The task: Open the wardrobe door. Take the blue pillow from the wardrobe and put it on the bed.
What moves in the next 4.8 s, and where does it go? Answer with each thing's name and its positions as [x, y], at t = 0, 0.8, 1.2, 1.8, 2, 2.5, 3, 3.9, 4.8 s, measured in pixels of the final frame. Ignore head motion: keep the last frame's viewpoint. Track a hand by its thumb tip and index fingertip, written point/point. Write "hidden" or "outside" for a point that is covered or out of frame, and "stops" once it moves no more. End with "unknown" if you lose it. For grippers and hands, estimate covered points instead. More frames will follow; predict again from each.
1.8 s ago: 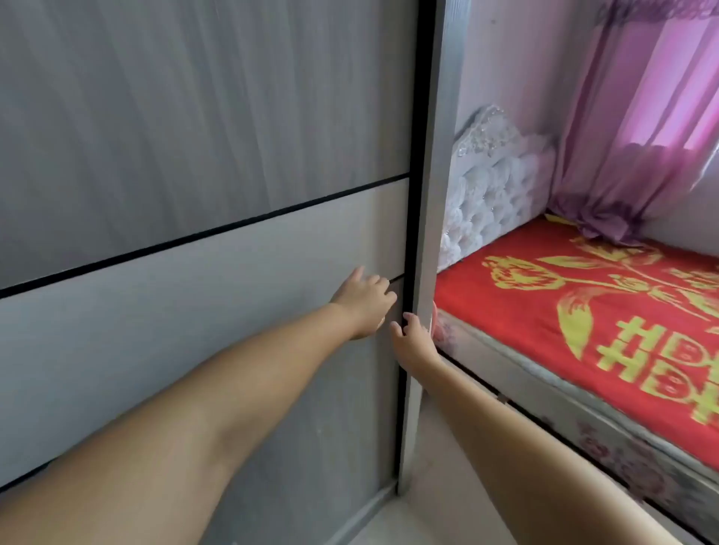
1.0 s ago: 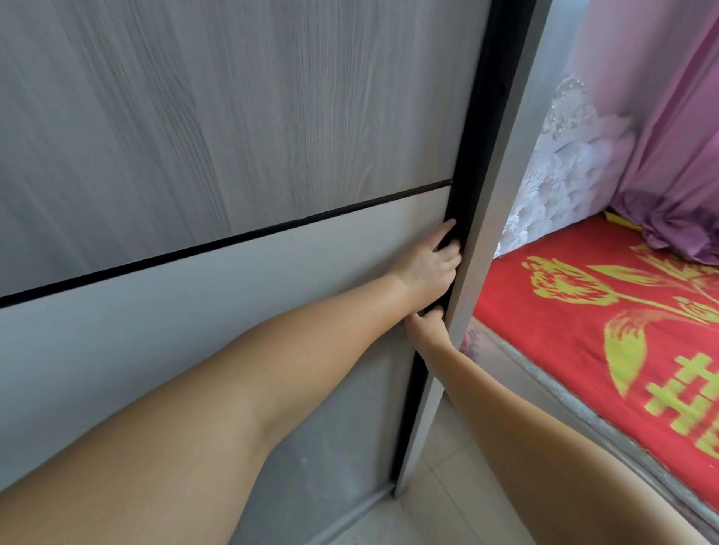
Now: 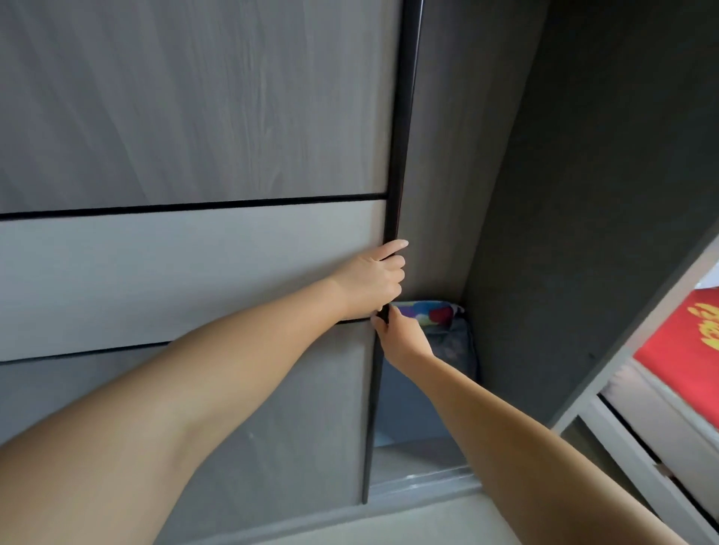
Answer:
gray sliding wardrobe door: [191, 275] outside outside [210, 419] [210, 419] [210, 419] hidden hidden hidden
blue pillow: [416, 399] [416, 399] [416, 399] [416, 399] [416, 399] [416, 399] [416, 399] [398, 392] [432, 364]
left hand: [371, 295]/[369, 292] [208, 311]/[210, 318] [202, 323]/[203, 316] [440, 343]/[427, 335] [452, 349]/[440, 339] [408, 335]/[401, 327] [375, 345]/[376, 333] [373, 376]/[363, 364] [401, 333]/[407, 332]
right hand: [375, 315]/[384, 321] [237, 337]/[246, 356] [231, 341]/[248, 355] [485, 341]/[483, 321] [497, 348]/[491, 329] [446, 329]/[445, 315] [411, 336]/[411, 325] [404, 364]/[405, 360] [458, 365]/[449, 356]

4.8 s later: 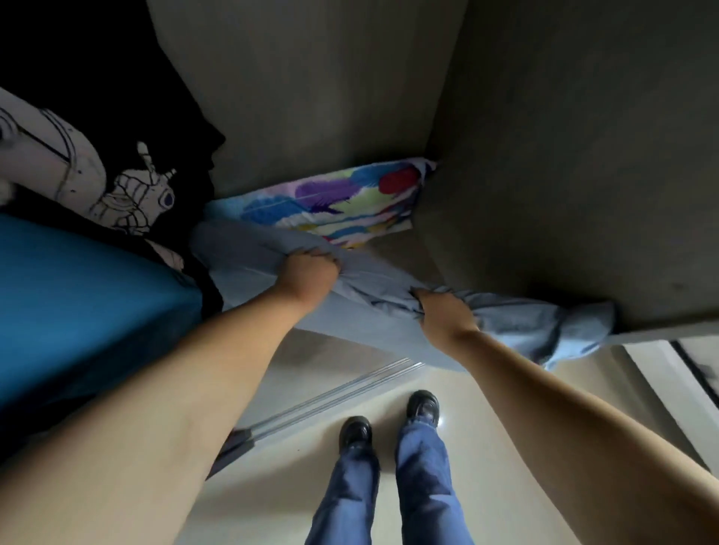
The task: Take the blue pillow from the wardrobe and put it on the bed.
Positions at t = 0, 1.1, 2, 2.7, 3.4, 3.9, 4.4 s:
blue pillow: [382, 306] outside outside outside outside outside outside
left hand: [324, 264]/[336, 253] outside outside outside outside outside outside
right hand: [424, 308]/[409, 287] outside outside outside outside outside outside

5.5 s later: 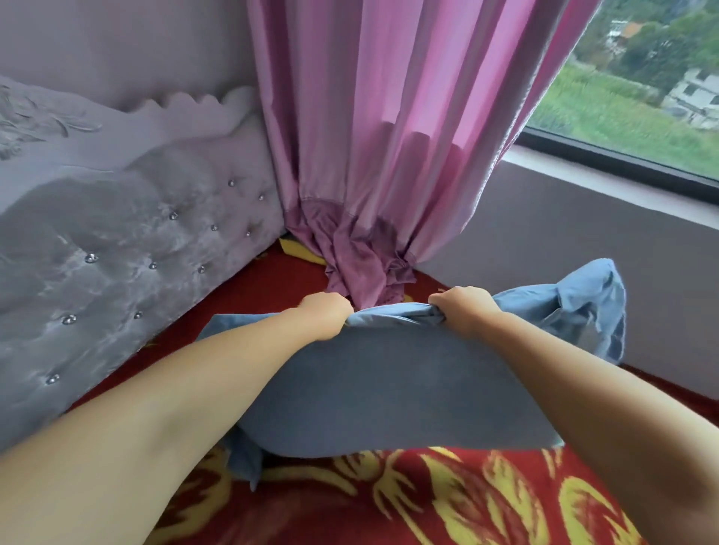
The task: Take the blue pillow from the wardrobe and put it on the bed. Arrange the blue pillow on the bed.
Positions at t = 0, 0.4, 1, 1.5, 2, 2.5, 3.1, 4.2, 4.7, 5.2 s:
blue pillow: [393, 382] [325, 326] [358, 279] [300, 274] [284, 266] [284, 279] [287, 279] [296, 282] stops
left hand: [324, 315]/[337, 322] [260, 296]/[277, 295] [281, 256]/[290, 260] [253, 250]/[246, 253] [218, 256]/[220, 250] [260, 302]/[241, 292] [216, 330]/[195, 362] [207, 243]/[194, 237] [241, 206]/[234, 194] [328, 210]/[318, 202]
right hand: [445, 311]/[440, 311] [364, 285]/[359, 284] [373, 211]/[362, 213] [309, 199]/[310, 207] [274, 207]/[271, 209] [291, 263]/[280, 252] [322, 270]/[302, 261] [265, 207]/[261, 207] [283, 188]/[282, 185] [379, 188]/[371, 186]

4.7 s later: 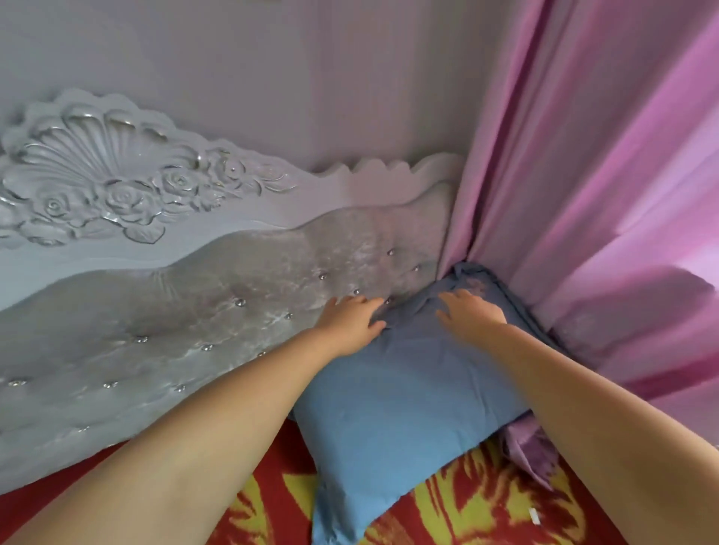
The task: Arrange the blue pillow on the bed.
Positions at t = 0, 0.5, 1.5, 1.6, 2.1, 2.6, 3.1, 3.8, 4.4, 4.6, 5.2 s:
left hand: [382, 322]/[381, 298] [492, 357]/[481, 335] [385, 441]/[388, 411] [425, 457]/[428, 425] outside/[459, 522] outside outside outside outside outside unknown
right hand: [441, 308]/[441, 297] [584, 352]/[570, 337] [445, 449]/[444, 424] [489, 479]/[489, 453] outside outside outside outside outside outside unknown

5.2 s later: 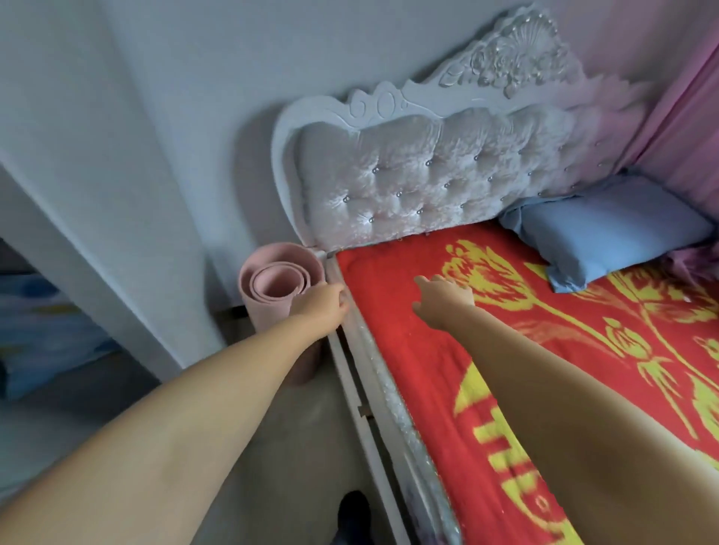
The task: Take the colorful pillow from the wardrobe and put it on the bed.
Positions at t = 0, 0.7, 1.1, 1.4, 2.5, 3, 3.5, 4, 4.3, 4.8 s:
colorful feather-print pillow: [45, 331] [45, 331] [45, 331] [45, 331] [98, 309] [71, 331] [37, 360] [121, 517] outside [405, 409]
left hand: [345, 299]/[339, 305] outside outside outside [58, 306]/[57, 296] [28, 298]/[32, 304] outside/[3, 315] [82, 449]/[107, 441] [192, 495]/[217, 492] [384, 352]/[391, 344]
right hand: [415, 301]/[418, 279] outside/[21, 448] outside outside/[7, 317] [109, 293]/[115, 283] [89, 310]/[104, 305] [44, 352]/[70, 349] [142, 532]/outside outside [488, 384]/[498, 390]

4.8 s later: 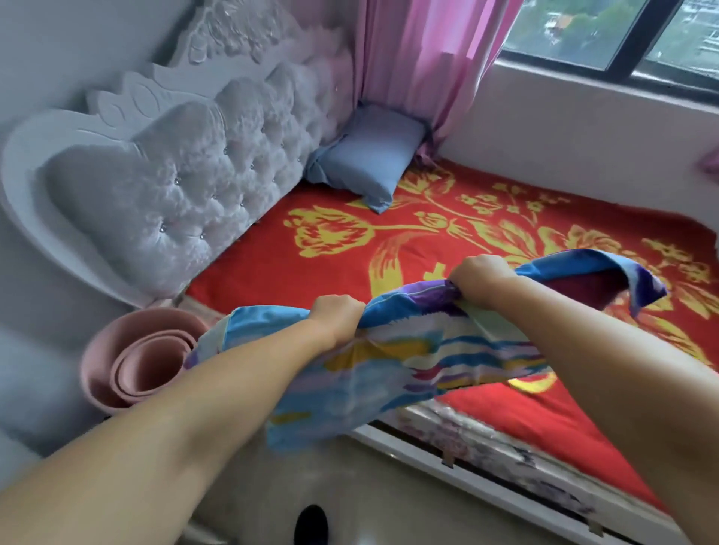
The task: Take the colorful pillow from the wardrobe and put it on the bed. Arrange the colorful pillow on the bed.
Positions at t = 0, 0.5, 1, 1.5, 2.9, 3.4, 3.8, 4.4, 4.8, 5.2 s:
colorful feather-print pillow: [399, 354] [332, 256] [318, 251] [318, 273] [308, 229] [320, 229] stops
left hand: [362, 327]/[357, 317] [300, 225]/[302, 224] [286, 233]/[277, 221] [297, 235]/[288, 230] [262, 227]/[246, 218] [309, 171]/[307, 165] [334, 147]/[330, 141] [306, 179]/[296, 171] [255, 299]/[239, 287] [221, 525]/[178, 513]
right hand: [451, 288]/[454, 288] [367, 204]/[370, 204] [335, 236]/[330, 224] [344, 287]/[362, 308] [322, 265]/[340, 271] [341, 186]/[350, 177] [371, 154]/[375, 144] [376, 169]/[373, 154] [332, 264]/[316, 243] [295, 383]/[255, 366]

